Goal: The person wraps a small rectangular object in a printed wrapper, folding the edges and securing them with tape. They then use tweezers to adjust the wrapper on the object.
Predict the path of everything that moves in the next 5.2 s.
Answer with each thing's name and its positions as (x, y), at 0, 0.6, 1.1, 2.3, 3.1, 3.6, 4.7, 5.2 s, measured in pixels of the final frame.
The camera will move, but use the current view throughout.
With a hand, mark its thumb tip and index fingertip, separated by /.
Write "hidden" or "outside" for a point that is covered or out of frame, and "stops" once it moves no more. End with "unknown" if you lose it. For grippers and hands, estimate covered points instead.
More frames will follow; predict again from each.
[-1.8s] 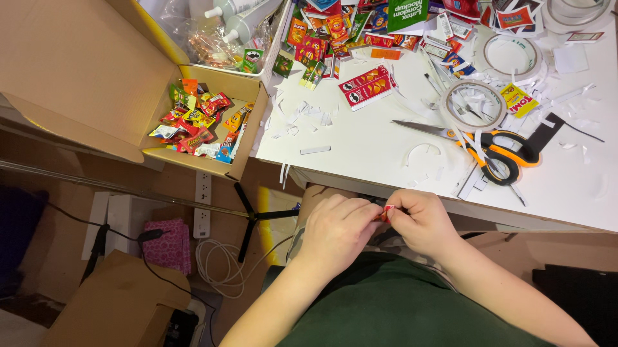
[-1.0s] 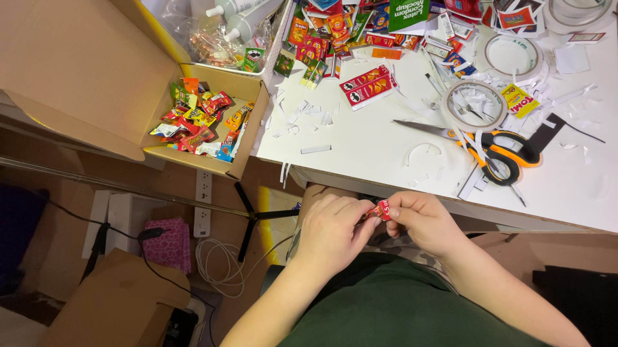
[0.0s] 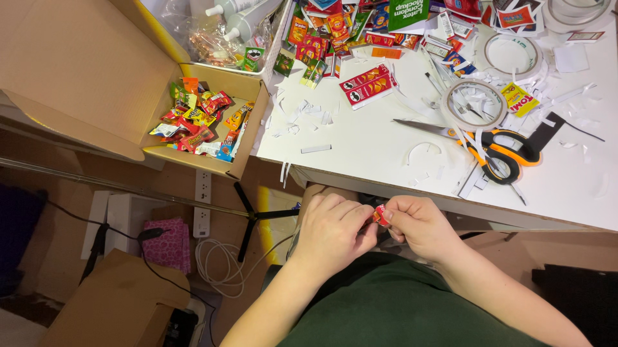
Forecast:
red and green miniature Pringles wrapper: (380, 216) (383, 217) (384, 220) (383, 228) (360, 212) (359, 204) (364, 223) (363, 226)
left hand: (373, 219)/(370, 214) (377, 224)/(377, 217) (378, 222)/(377, 214) (382, 234)/(388, 232) (355, 208)/(351, 195) (372, 219)/(362, 199) (376, 243)/(376, 227) (367, 232)/(371, 214)
right hand: (385, 214)/(387, 227) (383, 213)/(390, 235) (383, 203)/(386, 217) (389, 219)/(392, 223) (376, 227)/(385, 237) (371, 227)/(379, 235) (377, 246)/(376, 246) (380, 239)/(376, 240)

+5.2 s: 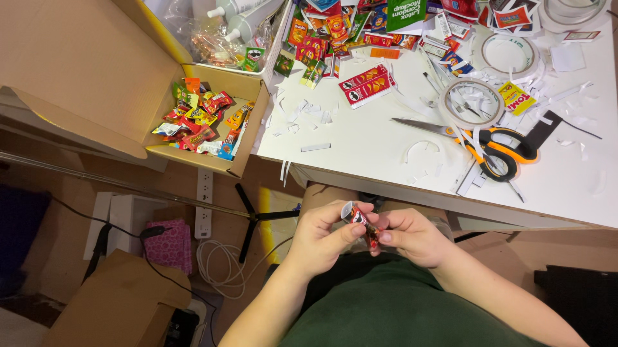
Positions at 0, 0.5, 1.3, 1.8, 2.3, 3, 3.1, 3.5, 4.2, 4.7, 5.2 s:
red and green miniature Pringles wrapper: (362, 224) (383, 245) (381, 253) (380, 249) (369, 210) (367, 146) stops
thin black adhesive strip with white backing: (315, 147) (315, 147) (315, 147) (315, 147) (315, 147) (310, 162) (309, 164) (354, 186) (357, 204) (368, 198) (366, 185)
left hand: (366, 229)/(370, 212) (390, 257)/(391, 222) (378, 239)/(388, 224) (379, 239)/(388, 221) (370, 210)/(376, 189) (319, 175)/(325, 161) (320, 177)/(325, 167) (354, 197)/(358, 192) (360, 206)/(361, 208) (355, 209)/(361, 205) (358, 201)/(361, 198)
right hand: (380, 237)/(375, 238) (385, 231)/(369, 231) (382, 230)/(372, 230) (378, 226)/(371, 230) (371, 206)/(370, 201) (391, 146)/(393, 143) (388, 153)/(388, 146) (367, 187)/(366, 176) (371, 201)/(375, 195) (380, 192)/(386, 185) (367, 198)/(365, 196)

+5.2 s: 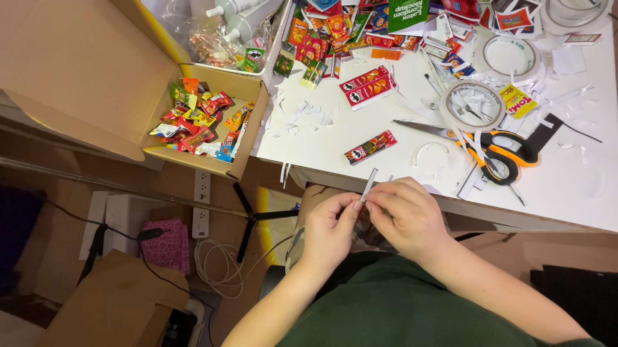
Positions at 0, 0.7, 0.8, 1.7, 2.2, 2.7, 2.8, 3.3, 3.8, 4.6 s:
thin black adhesive strip with white backing: (369, 185) (366, 190) (366, 191) (383, 191) (366, 187) (363, 193) (365, 193) (370, 192) (386, 189) (406, 180)
left hand: (359, 201)/(363, 198) (361, 207)/(365, 207) (362, 208)/(365, 208) (365, 206)/(367, 204) (366, 207)/(368, 206) (366, 212)/(367, 211) (365, 210)/(367, 210) (354, 207)/(356, 208) (369, 202)/(370, 206) (358, 162)/(359, 148)
right hand: (369, 199)/(367, 197) (370, 205)/(372, 209) (372, 204)/(373, 208) (383, 202)/(383, 202) (379, 205)/(374, 203) (377, 206)/(375, 208) (376, 205)/(375, 207) (443, 152)/(438, 154) (407, 176)/(400, 175) (425, 182)/(428, 182)

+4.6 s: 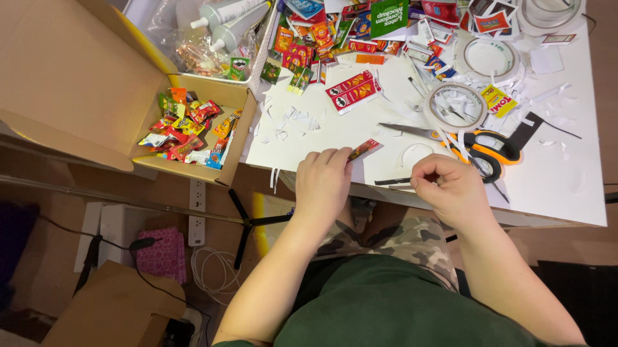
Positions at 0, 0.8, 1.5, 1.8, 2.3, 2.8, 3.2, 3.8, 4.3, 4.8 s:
red and green miniature Pringles wrapper: (360, 150) (353, 155) (333, 176) (337, 177) (347, 182) (346, 181) (345, 184) (345, 178) (344, 174) (344, 172)
thin black adhesive strip with white backing: (393, 181) (396, 171) (382, 196) (366, 198) hidden hidden hidden hidden hidden hidden
white tweezers: (423, 80) (423, 80) (423, 80) (423, 80) (423, 80) (423, 80) (423, 80) (423, 80) (423, 80) (412, 72)
left hand: (347, 165)/(348, 151) (342, 174)/(343, 162) (324, 170)/(334, 164) (326, 173)/(333, 166) (334, 176)/(334, 160) (338, 179)/(332, 157) (333, 177)/(332, 163) (332, 171)/(335, 159) stops
right hand: (413, 182)/(416, 183) (415, 172)/(418, 176) (396, 198)/(407, 203) (384, 196)/(391, 209) (363, 193)/(366, 195) (368, 206)/(363, 182) (363, 206)/(360, 205) (420, 88)/(421, 87) (421, 83)/(426, 80) (426, 76)/(422, 71)

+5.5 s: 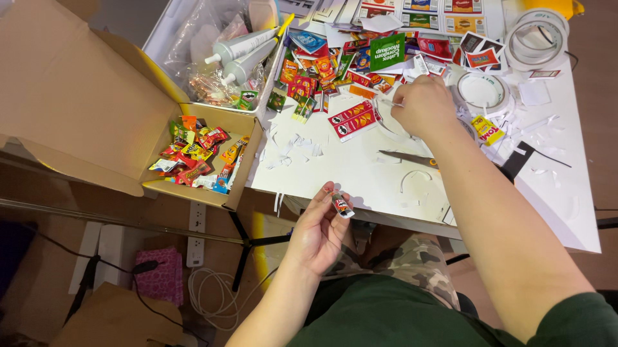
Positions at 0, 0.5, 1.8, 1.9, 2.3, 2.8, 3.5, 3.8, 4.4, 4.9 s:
white tweezers: (396, 104) (428, 89) (441, 131) (417, 141) (421, 167) (413, 240) (395, 248) (406, 244) (411, 251) (395, 252)
right hand: (395, 108)/(395, 104) (442, 74)/(448, 69) (420, 137)/(419, 126) (418, 139)/(409, 134) (400, 176)/(400, 157) (380, 238)/(390, 227) (371, 236)/(371, 229) (378, 240)/(380, 224) (385, 241)/(395, 234) (374, 232)/(374, 231)

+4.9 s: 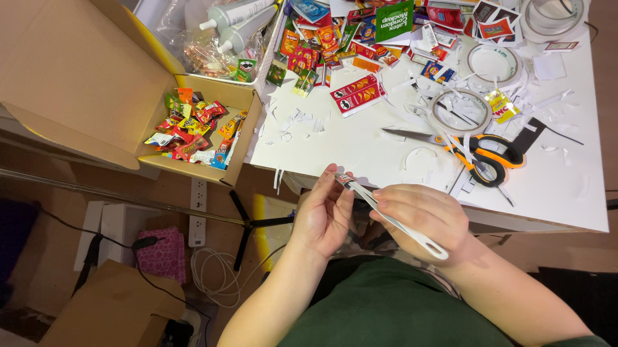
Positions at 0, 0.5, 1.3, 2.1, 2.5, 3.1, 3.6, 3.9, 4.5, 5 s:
white tweezers: (398, 222) (394, 213) (373, 225) (391, 230) (448, 232) (424, 214) (447, 242) (434, 233) (447, 221) (431, 200)
right hand: (375, 210)/(376, 208) (369, 205)/(367, 195) (363, 222)/(360, 206) (378, 225)/(373, 214) (430, 230)/(438, 213) (413, 221)/(403, 208) (432, 248)/(431, 226) (419, 236)/(416, 217) (438, 230)/(427, 217) (437, 209)/(417, 199)

